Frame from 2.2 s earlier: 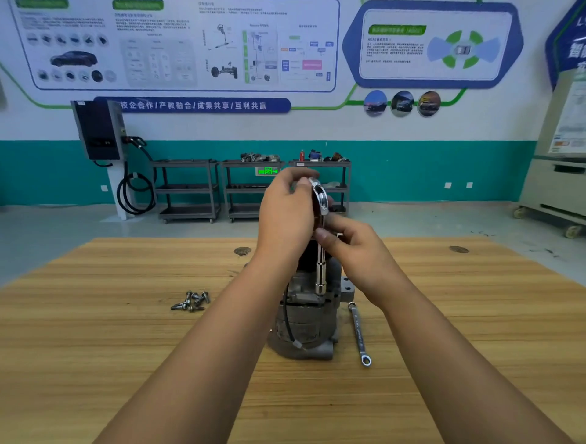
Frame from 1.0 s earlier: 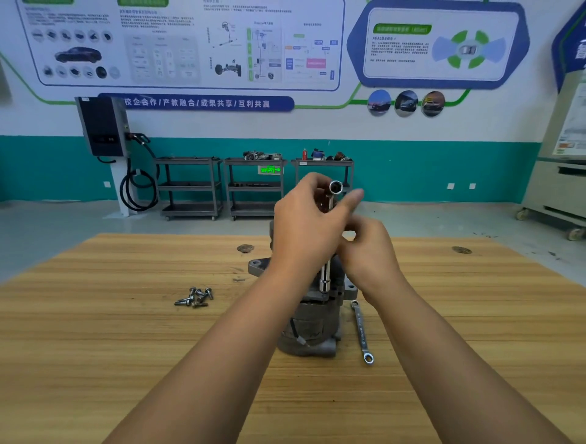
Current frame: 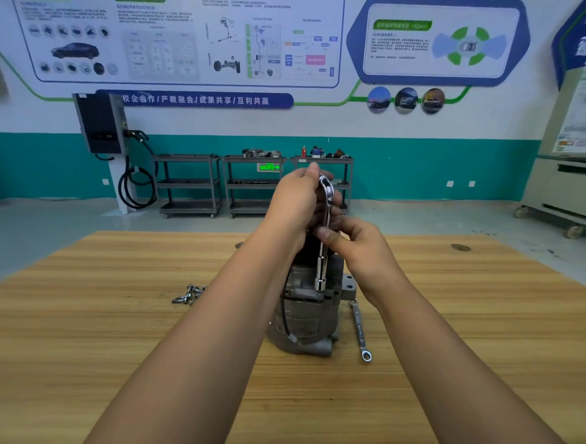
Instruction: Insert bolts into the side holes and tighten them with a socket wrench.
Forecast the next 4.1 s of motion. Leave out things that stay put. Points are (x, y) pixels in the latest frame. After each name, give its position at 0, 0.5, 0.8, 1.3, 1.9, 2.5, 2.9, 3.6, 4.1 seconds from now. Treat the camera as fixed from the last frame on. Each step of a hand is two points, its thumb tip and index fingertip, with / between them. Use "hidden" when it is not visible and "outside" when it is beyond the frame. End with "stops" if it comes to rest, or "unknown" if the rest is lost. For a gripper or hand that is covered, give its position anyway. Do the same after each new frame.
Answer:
L-shaped chrome socket wrench: (325, 229) (320, 232) (323, 228) (312, 234) (311, 234) (309, 234) (304, 226) (309, 233) (307, 224)
left hand: (310, 163)/(330, 178) (336, 170)/(319, 174) (324, 165)/(318, 174) (334, 165)/(329, 184) (346, 142)/(352, 197) (348, 182)/(325, 202) (311, 158)/(323, 187) (295, 154)/(314, 186) (306, 144)/(323, 189)
right hand: (314, 228)/(310, 224) (313, 235)/(309, 230) (320, 238)/(317, 239) (322, 224)/(311, 227) (334, 226)/(317, 238) (340, 215)/(314, 232) (339, 217)/(312, 231) (339, 219)/(316, 234) (335, 222)/(314, 229)

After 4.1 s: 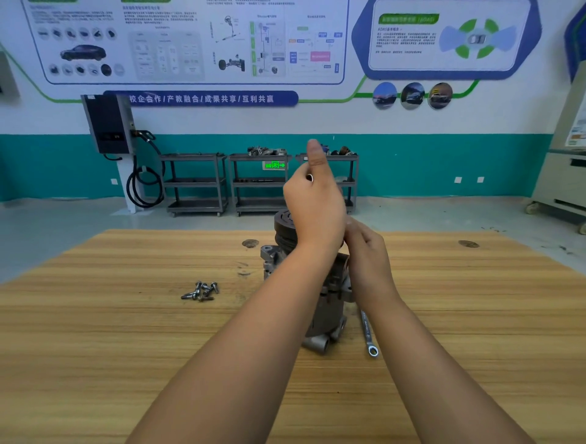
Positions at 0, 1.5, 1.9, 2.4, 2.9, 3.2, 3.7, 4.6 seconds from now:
L-shaped chrome socket wrench: (312, 220) (311, 245) (304, 237) (293, 227) (291, 254) (284, 225) (292, 185) (353, 247)
grey compressor with black pulley: (313, 286) (314, 286) (312, 286) (311, 281) (311, 283) (309, 278) (303, 278) (308, 281)
left hand: (311, 140)/(329, 186) (315, 157)/(332, 185) (305, 156)/(320, 179) (316, 170)/(321, 187) (330, 146)/(322, 192) (314, 162)/(298, 191) (291, 72)/(308, 123) (259, 263)/(278, 271)
right hand: (341, 218)/(319, 225) (340, 220)/(320, 234) (340, 221)/(317, 234) (347, 217)/(327, 235) (345, 218)/(324, 233) (347, 215)/(326, 233) (275, 214)/(270, 203) (348, 256)/(346, 276)

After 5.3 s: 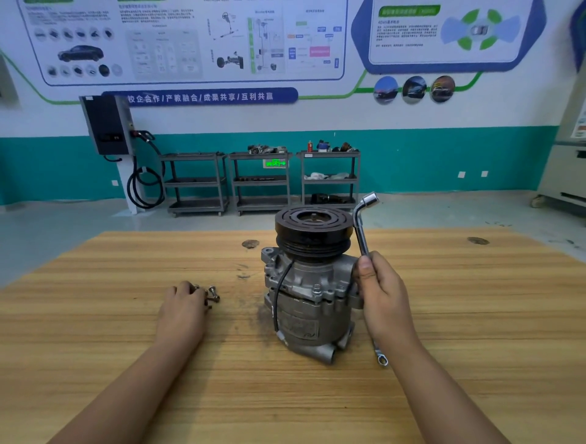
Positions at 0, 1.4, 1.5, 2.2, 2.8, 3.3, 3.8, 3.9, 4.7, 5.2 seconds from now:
L-shaped chrome socket wrench: (363, 247) (358, 208) (352, 210) (347, 216) (346, 219) (348, 222) (346, 225) (344, 224) (346, 226) (346, 228)
left hand: (201, 300)/(199, 295) (350, 283)/(334, 254) (352, 284)/(337, 257) (351, 282)/(336, 259) (351, 280)/(336, 261) (337, 250)/(334, 247) (363, 181)/(337, 171) (355, 180)/(343, 172) (365, 183)/(333, 157) (359, 184)/(324, 156)
right hand: (358, 256)/(357, 280) (350, 212)/(345, 204) (342, 215)/(340, 207) (337, 201)/(341, 212) (338, 206)/(332, 196) (336, 200)/(345, 193) (335, 207)/(326, 197) (340, 217)/(328, 203) (332, 218)/(338, 206) (332, 216)/(335, 209)

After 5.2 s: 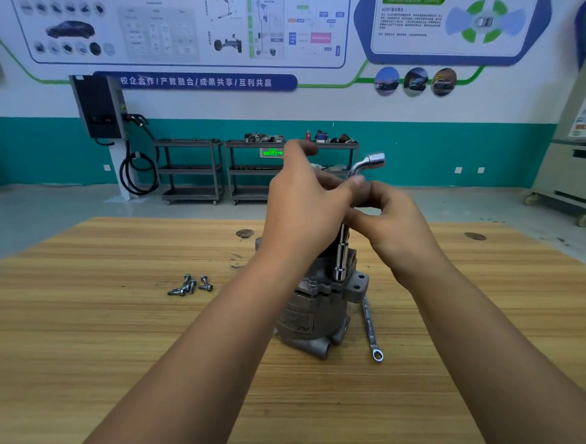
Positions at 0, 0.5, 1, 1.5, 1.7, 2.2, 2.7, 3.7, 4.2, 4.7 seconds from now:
L-shaped chrome socket wrench: (345, 220) (344, 219) (343, 220) (343, 220) (342, 223) (343, 223) (347, 222) (421, 212) (379, 268) (381, 278)
grey compressor with black pulley: (309, 280) (309, 280) (309, 280) (309, 280) (309, 280) (309, 280) (309, 280) (313, 278) (312, 273) (300, 267)
left hand: (361, 174)/(325, 142) (360, 178)/(324, 120) (347, 176)/(324, 114) (349, 180)/(321, 128) (360, 180)/(329, 130) (365, 153)/(360, 167) (323, 142)/(357, 167) (354, 296)/(264, 236) (328, 300)/(265, 231) (263, 282)/(253, 247)
right hand: (331, 206)/(335, 200) (332, 210)/(333, 200) (335, 208)/(322, 196) (334, 215)/(330, 208) (332, 217)/(334, 212) (340, 215)/(337, 210) (335, 217)/(347, 217) (410, 200)/(411, 201) (361, 259)/(346, 255) (366, 271)/(356, 279)

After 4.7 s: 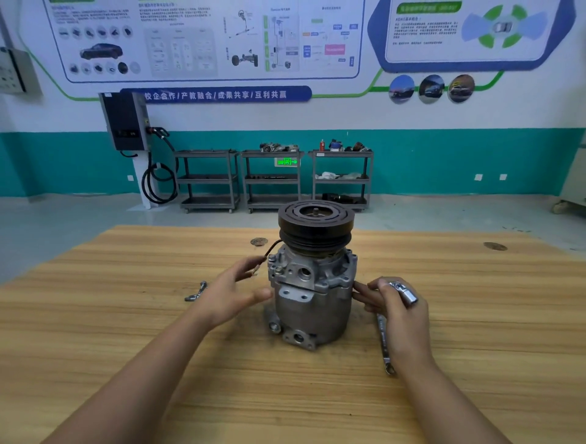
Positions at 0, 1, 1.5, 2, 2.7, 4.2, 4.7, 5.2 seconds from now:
L-shaped chrome socket wrench: (394, 288) (394, 288) (382, 291) (406, 265) (363, 209) (328, 217) stops
silver hex bolt: hidden (266, 246) (323, 263) (323, 276) hidden hidden hidden hidden
left hand: (276, 290)/(266, 255) (264, 233)/(266, 230) (322, 265)/(322, 254) (320, 266)/(319, 263) (327, 273)/(321, 269) (328, 278)/(315, 262) (323, 222)/(305, 211) (338, 182)/(346, 191)
right hand: (378, 281)/(368, 289) (378, 278)/(364, 286) (385, 273)/(372, 288) (411, 246)/(400, 249) (361, 193)/(358, 193) (311, 205)/(324, 200) (322, 211)/(317, 208) (315, 214)/(312, 208)

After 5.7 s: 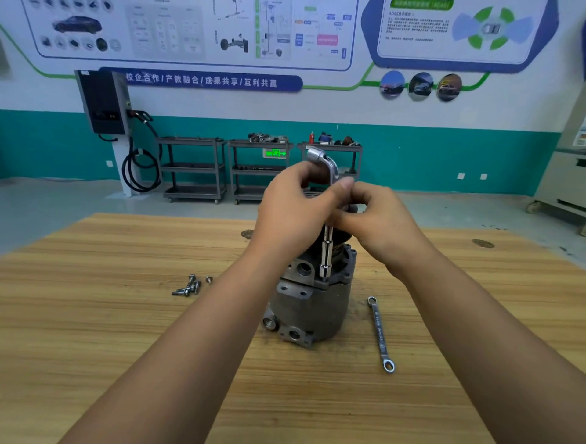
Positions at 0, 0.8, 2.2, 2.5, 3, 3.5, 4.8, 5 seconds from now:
left hand: (347, 173)/(341, 175) (345, 174)/(343, 174) (344, 169)/(340, 172) (342, 176)/(349, 174) (339, 172)/(341, 183) (336, 183)/(340, 186) (344, 165)/(336, 180) (328, 145)/(329, 188)
right hand: (317, 206)/(318, 201) (323, 205)/(317, 200) (315, 214)/(325, 215) (326, 214)/(316, 208) (322, 216)/(322, 211) (321, 218)/(321, 211) (319, 215)/(318, 208) (321, 212)/(322, 207)

